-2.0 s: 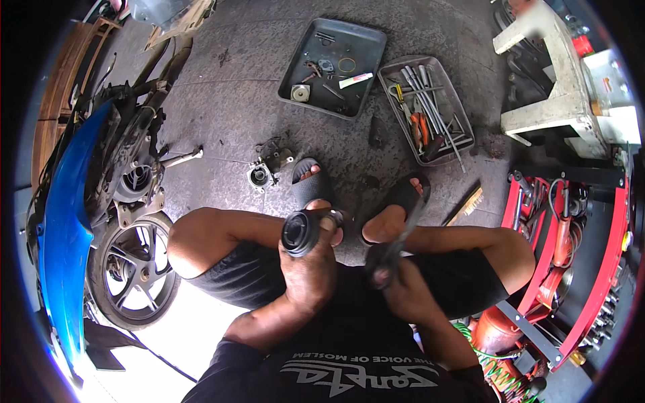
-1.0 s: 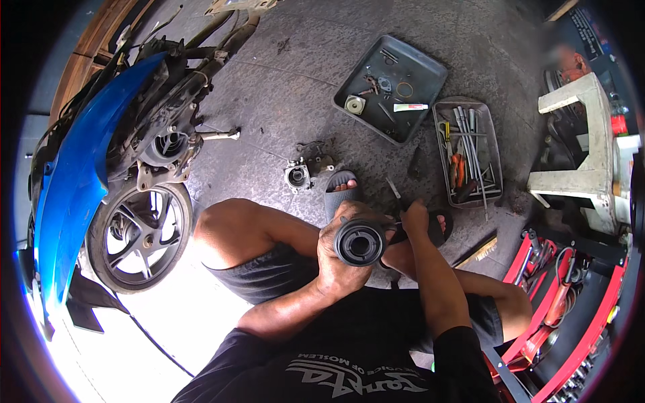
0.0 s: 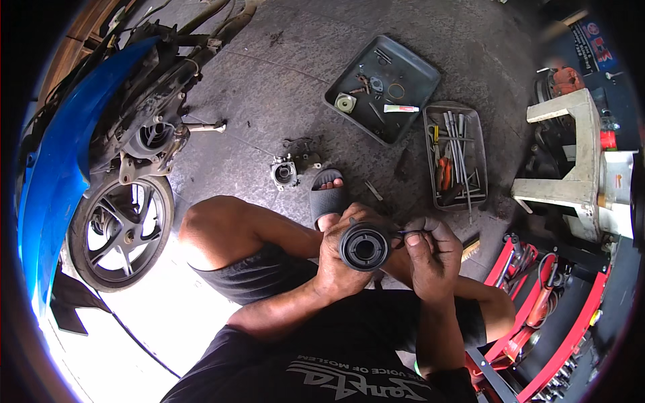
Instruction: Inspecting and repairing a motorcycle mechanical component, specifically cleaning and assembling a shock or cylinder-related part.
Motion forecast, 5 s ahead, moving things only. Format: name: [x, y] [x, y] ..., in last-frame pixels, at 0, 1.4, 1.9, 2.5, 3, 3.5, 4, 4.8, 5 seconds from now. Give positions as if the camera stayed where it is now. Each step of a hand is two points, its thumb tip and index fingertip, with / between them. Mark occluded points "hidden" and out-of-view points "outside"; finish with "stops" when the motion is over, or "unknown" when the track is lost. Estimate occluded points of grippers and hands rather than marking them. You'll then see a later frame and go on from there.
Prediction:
black round rubber diaphragm with cylindrical slide: [364, 248] [370, 251] [378, 253] [375, 258] [377, 257] [372, 257] [374, 257] [385, 246] [392, 228]
left hand: [395, 245]/[390, 239] [392, 267]/[396, 243] [396, 257]/[395, 247] [396, 263]/[395, 252] [388, 265]/[398, 248] [384, 264]/[393, 251] [382, 263]/[393, 248] [400, 251]/[402, 231] [415, 238]/[412, 217]
right hand: [407, 231]/[405, 224] [388, 261]/[389, 249] [388, 331]/[402, 320] [406, 304]/[415, 296] [366, 329]/[387, 328] [363, 335]/[389, 327] [372, 328]/[384, 322] [392, 346]/[419, 346] [397, 346]/[425, 347]

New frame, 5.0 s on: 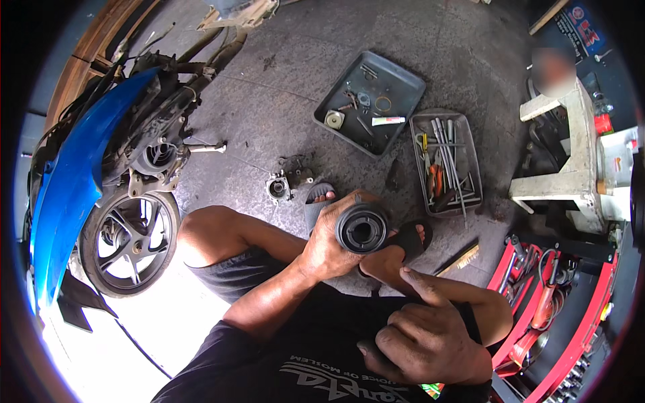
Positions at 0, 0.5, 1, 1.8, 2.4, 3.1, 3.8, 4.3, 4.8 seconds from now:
black round rubber diaphragm with cylindrical slide: [362, 230] [409, 192] [397, 186] [349, 159] [364, 141] [366, 155] [359, 168] [356, 172] [359, 180]
yellow and black screwdriver: [425, 149] [425, 149] [425, 149] [425, 149] [426, 146] [488, 177] outside [373, 362] [397, 345]
left hand: [386, 238]/[381, 218] [443, 198]/[436, 177] [440, 198]/[424, 176] [379, 145]/[370, 142] [395, 136]/[383, 124] [407, 152]/[393, 137] [404, 163]/[387, 150] [401, 163]/[392, 151] [400, 182]/[396, 161]
right hand: [367, 344]/[396, 346] [391, 358]/[417, 353] [361, 388]/[398, 382] [451, 177]/[454, 177] [424, 155]/[433, 157] [483, 178]/[481, 166] [365, 251]/[359, 225] [359, 237]/[362, 211] [367, 232]/[369, 213]

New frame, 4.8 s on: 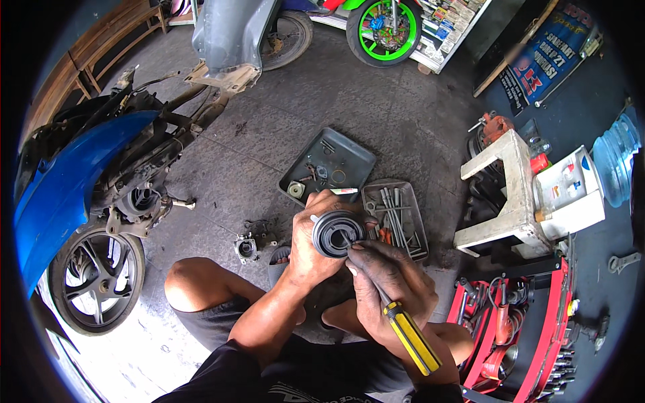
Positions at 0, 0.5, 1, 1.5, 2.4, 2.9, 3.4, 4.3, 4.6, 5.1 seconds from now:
black round rubber diaphragm with cylindrical slide: [338, 235] [337, 241] [341, 244] [353, 243] [353, 250] [357, 252] [359, 256] [360, 260] [364, 261] [365, 271]
yellow and black screwdriver: [392, 308] [403, 306] [411, 301] [418, 334] [469, 376] [444, 372] [411, 345] [458, 362] [468, 372] [413, 348]
left hand: [367, 236]/[364, 221] [365, 249]/[362, 231] [368, 254]/[363, 238] [375, 245]/[371, 237] [386, 265]/[380, 247] [388, 264]/[382, 245] [386, 274]/[378, 248] [389, 276]/[382, 262] [392, 277]/[384, 263] [379, 292]/[383, 269]
right hand: [353, 264]/[355, 250] [361, 269]/[363, 256] [366, 274]/[367, 259] [376, 288]/[382, 271] [402, 331]/[412, 318] [390, 317]/[388, 304] [368, 293]/[378, 273] [396, 323]/[401, 308] [408, 330]/[420, 322] [380, 314]/[380, 294]

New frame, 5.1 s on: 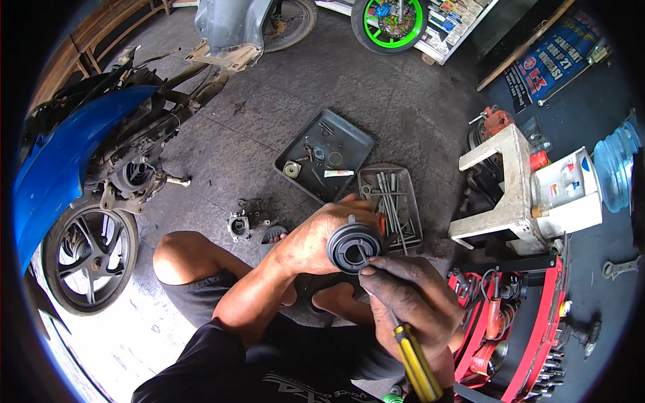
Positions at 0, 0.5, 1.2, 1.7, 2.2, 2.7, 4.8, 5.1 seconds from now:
black round rubber diaphragm with cylindrical slide: [355, 249] [356, 250] [355, 253] [359, 257] [386, 238] [379, 241] [373, 248] [376, 252]
yellow and black screwdriver: [401, 331] [421, 349] [405, 344] [411, 339] [477, 387] [417, 352] [419, 380] [412, 368]
left hand: [369, 272]/[374, 248] [376, 274]/[375, 252] [371, 281]/[375, 256] [371, 281]/[377, 258] [395, 272]/[410, 237] [387, 274]/[400, 237] [386, 278]/[397, 250] [387, 283]/[398, 255]
right hand: [368, 293]/[368, 270] [378, 315]/[374, 294] [372, 301]/[368, 279] [379, 308]/[375, 283] [451, 328]/[458, 311] [380, 283]/[381, 274] [387, 311]/[375, 303] [381, 308]/[367, 296]

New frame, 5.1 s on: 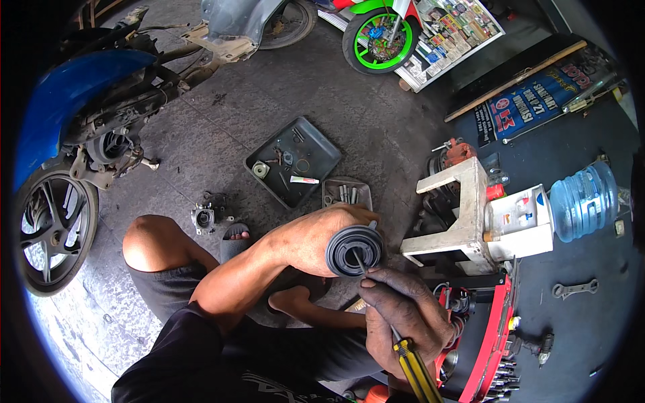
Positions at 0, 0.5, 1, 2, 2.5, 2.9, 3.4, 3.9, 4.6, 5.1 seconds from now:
black round rubber diaphragm with cylindrical slide: [355, 252] [358, 244] [347, 251] [349, 248] [425, 160] [442, 150] [418, 160] [400, 165] [397, 177] [390, 179]
yellow and black screwdriver: [401, 346] [406, 347] [446, 312] [390, 354] [502, 392] outside [481, 359] [447, 301] [439, 327] [435, 314]
left hand: [363, 280]/[373, 256] [366, 267]/[370, 245] [365, 271]/[368, 255] [368, 261]/[373, 250] [423, 186]/[464, 143] [451, 168]/[496, 127] [435, 173]/[434, 156] [433, 176]/[424, 160] [428, 189]/[418, 177] [426, 182]/[415, 175]
right hand: [367, 297]/[363, 283] [374, 288]/[378, 279] [388, 285]/[390, 276] [359, 305]/[375, 284] [479, 355]/[495, 345] [495, 368]/[489, 352] [461, 284]/[478, 263] [432, 229]/[444, 210] [408, 254]/[448, 235] [409, 238]/[443, 225]

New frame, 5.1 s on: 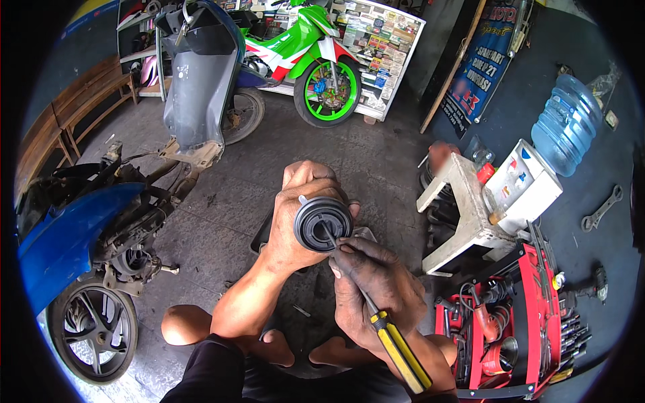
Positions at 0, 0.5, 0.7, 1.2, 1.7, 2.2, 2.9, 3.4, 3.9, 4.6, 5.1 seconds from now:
black round rubber diaphragm with cylindrical slide: [324, 225] [327, 233] [324, 238] [335, 246] [331, 243] [337, 245] [335, 244] [338, 248] [339, 253] [341, 254] [347, 263]
yellow and black screwdriver: [378, 318] [381, 330] [378, 333] [388, 323] [409, 359] [401, 361] [421, 342] [431, 357] [408, 320] [506, 300] [415, 236]
left hand: [357, 213]/[341, 213] [364, 232]/[346, 223] [363, 239]/[345, 227] [363, 254]/[350, 239] [363, 243]/[349, 238] [366, 249]/[349, 238] [362, 247]/[346, 241] [369, 255]/[349, 243] [368, 259]/[350, 249] [373, 258]/[357, 247] [369, 265]/[352, 242]
right hand: [335, 264]/[343, 246] [335, 304]/[344, 258] [341, 307]/[342, 264] [355, 284]/[354, 264] [369, 327]/[361, 291] [357, 327]/[354, 294] [367, 294]/[363, 282] [373, 307]/[367, 299] [360, 283]/[360, 271] [473, 351]/[437, 372] [399, 274]/[379, 298]

